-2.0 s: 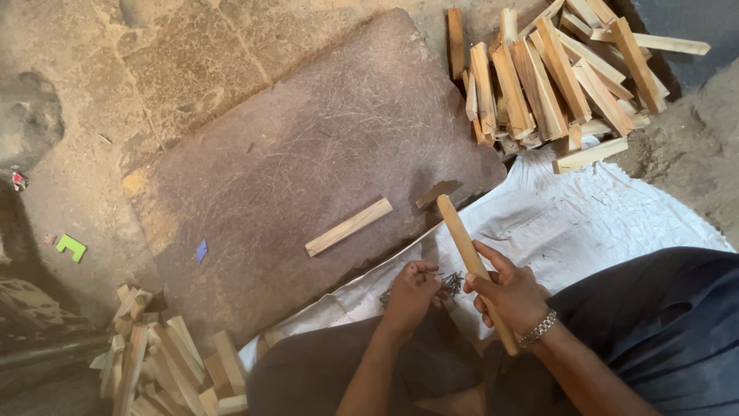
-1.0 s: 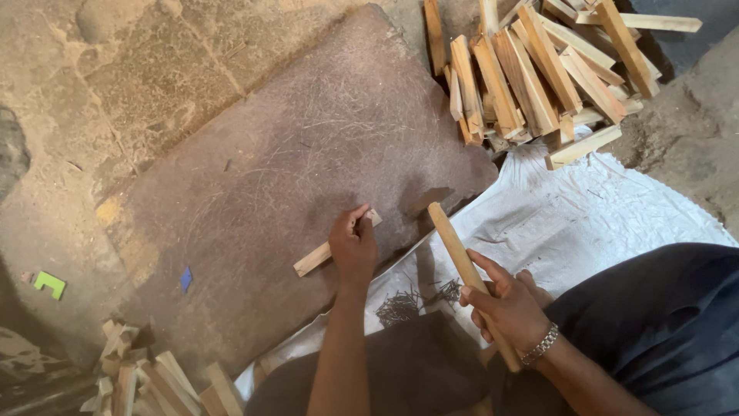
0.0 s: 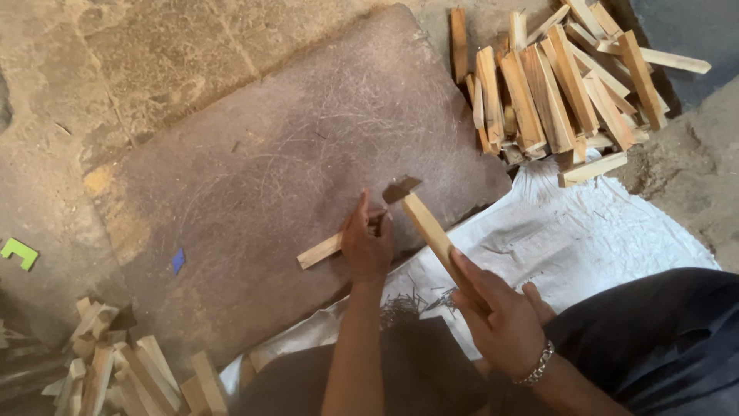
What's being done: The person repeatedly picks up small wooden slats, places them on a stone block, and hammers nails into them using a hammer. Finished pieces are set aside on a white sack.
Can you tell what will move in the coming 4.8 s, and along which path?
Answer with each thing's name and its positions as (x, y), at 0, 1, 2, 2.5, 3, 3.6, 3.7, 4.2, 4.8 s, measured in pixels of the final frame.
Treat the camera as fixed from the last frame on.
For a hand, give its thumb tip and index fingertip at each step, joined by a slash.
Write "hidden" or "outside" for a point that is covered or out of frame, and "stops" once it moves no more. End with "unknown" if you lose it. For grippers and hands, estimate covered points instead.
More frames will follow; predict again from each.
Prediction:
wooden-handled hammer: (436, 239) (441, 254) hidden hidden hidden (469, 265) stops
pale wooden slat: (342, 240) (339, 245) (575, 71) stops
brown wooden slat: hidden hidden hidden hidden hidden (335, 237) (337, 239) (351, 236) (345, 233)
left hand: (388, 218)/(368, 192) (370, 225)/(344, 198) (473, 161)/(442, 150) (194, 107)/(173, 112) (57, 174)/(44, 164) (307, 238)/(290, 216) (325, 230)/(316, 213) (356, 244)/(340, 230) (363, 247)/(357, 233)

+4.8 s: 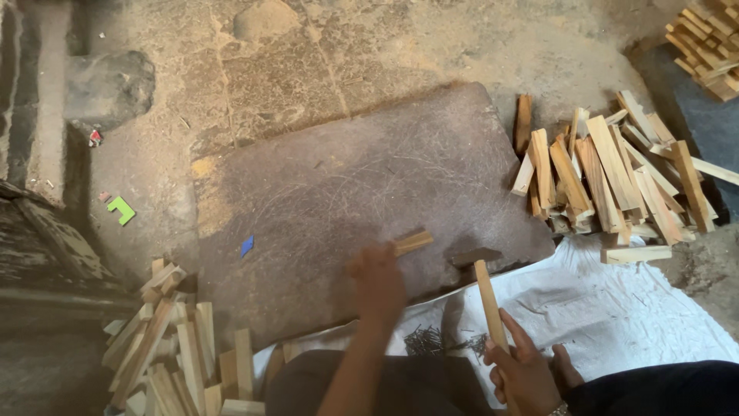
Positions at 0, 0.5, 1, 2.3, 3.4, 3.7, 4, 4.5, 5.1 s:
wooden-handled hammer: (492, 315) (472, 290) (502, 321) (499, 321) (479, 266) (457, 269) (510, 286) (485, 290) (502, 310)
brown wooden slat: (390, 251) (389, 259) (389, 259) (392, 256) (384, 252) (383, 252) (385, 254) (385, 256) (428, 239)
small metal nail: hidden hidden (461, 329) (417, 247) (413, 248) (413, 248) (414, 249) hidden hidden
left hand: (399, 272)/(396, 258) (462, 350)/(462, 346) (456, 328)/(452, 329) (420, 243)/(422, 238) (423, 247)/(407, 219) (421, 248)/(402, 216) (413, 248)/(394, 217) (422, 256)/(413, 231) (396, 238)/(382, 236)
right hand: (486, 345)/(498, 315) (479, 332)/(487, 291) (502, 340)/(508, 314) (504, 334)/(503, 313) (483, 322)/(498, 283) (470, 317)/(472, 276) (490, 321)/(512, 291) (485, 344)/(498, 303) (497, 349)/(511, 316)

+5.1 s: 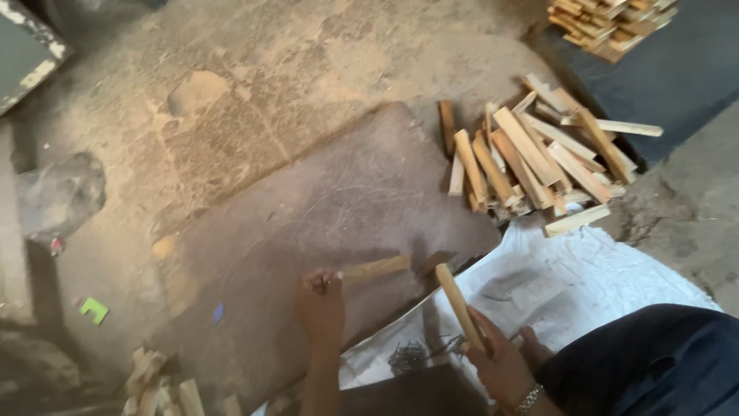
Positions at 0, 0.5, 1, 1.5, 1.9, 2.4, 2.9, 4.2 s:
wooden-handled hammer: (461, 312) (435, 297) (437, 304) (428, 299) (455, 317) (449, 319) (450, 318) (404, 296)
brown wooden slat: (364, 272) (337, 296) (337, 296) (337, 296) (337, 296) (337, 296) (341, 295) (333, 302)
small metal nail: hidden hidden hidden hidden (420, 337) (388, 318) (365, 276) (364, 284)
left hand: (339, 277)/(326, 278) (443, 362)/(433, 341) (424, 345)/(427, 346) (423, 339)/(421, 337) (417, 336)/(424, 325) (386, 321)/(386, 308) (363, 274)/(363, 268) (372, 280)/(347, 256)
right hand: (465, 352)/(471, 315) (445, 342)/(447, 302) (445, 340)/(452, 299) (436, 337)/(438, 296) (452, 339)/(458, 306) (449, 337)/(452, 308) (449, 338)/(453, 310) (424, 338)/(419, 298)

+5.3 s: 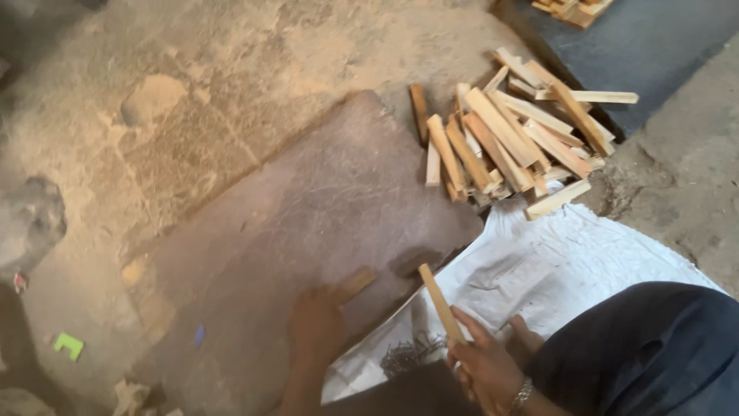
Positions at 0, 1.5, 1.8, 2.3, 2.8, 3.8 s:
wooden-handled hammer: (447, 318) (459, 304) (457, 304) (450, 322) (422, 293) (436, 305)
brown wooden slat: (339, 294) hidden hidden (495, 152) stops
tan wooden slat: hidden hidden outside (327, 300) (334, 288) (334, 288)
left hand: (334, 311)/(334, 298) outside outside (334, 296)/(340, 276) (419, 350)/(413, 341) (400, 328)/(392, 318)
right hand: (452, 348)/(453, 314) (466, 327)/(462, 295) (463, 327)/(462, 293) (450, 344)/(454, 313) (433, 341)/(435, 299) (447, 345)/(449, 301)

